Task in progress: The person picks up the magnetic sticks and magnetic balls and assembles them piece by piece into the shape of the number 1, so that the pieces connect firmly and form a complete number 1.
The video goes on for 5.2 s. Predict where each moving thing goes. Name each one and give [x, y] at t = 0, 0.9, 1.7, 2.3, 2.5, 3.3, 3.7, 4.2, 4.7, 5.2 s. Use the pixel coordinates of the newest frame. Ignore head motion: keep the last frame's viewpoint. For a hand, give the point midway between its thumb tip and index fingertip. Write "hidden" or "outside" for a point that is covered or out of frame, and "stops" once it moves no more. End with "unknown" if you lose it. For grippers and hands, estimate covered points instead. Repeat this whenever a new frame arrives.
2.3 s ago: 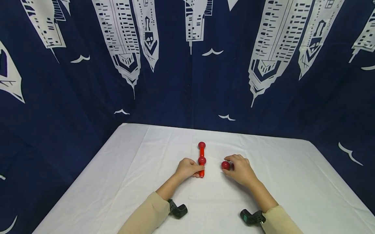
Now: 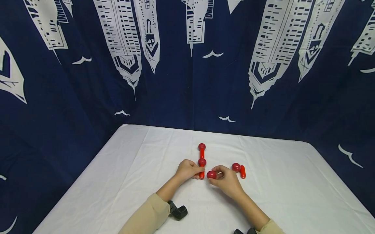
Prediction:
red magnetic ball: [212, 175] [205, 182] [203, 181] [204, 179] [204, 178] [205, 178] stops
right hand: [214, 176] [208, 182] [207, 182] [207, 180] [207, 179] [209, 179] [209, 179] [209, 180] [210, 177] [220, 170]

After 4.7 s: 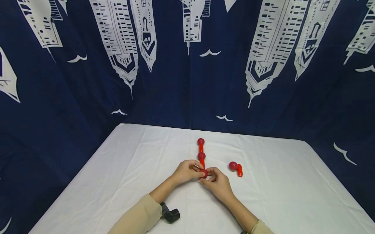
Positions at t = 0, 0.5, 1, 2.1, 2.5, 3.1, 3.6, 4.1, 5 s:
red magnetic stick: [240, 170] [240, 170] [239, 171] [244, 169] [246, 170] [244, 165] [241, 165] [235, 166] [215, 175]
right hand: [207, 176] [217, 169] [242, 162] [248, 169] [248, 170] [248, 165] [245, 162] [239, 161] [218, 171]

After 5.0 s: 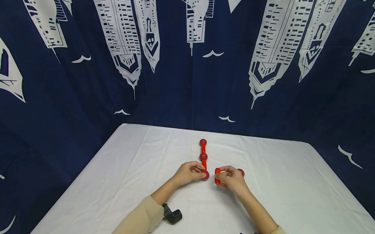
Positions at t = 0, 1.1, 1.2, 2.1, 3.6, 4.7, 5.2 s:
red magnetic stick: [217, 176] [206, 188] stops
left hand: [209, 173] [209, 173] [209, 173] [209, 173] [209, 172] [208, 181] [208, 181]
right hand: [221, 172] [209, 185] [209, 185] [208, 188] [208, 188] [209, 188] [213, 185]

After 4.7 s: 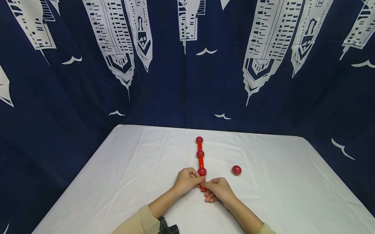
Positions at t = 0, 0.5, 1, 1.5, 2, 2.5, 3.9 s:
red magnetic ball: [236, 170] [236, 170] [237, 170] [237, 169] [237, 169] [233, 170] [209, 191]
right hand: [207, 186] [211, 183] [231, 164] [238, 168] [240, 170] [235, 170] [212, 192]

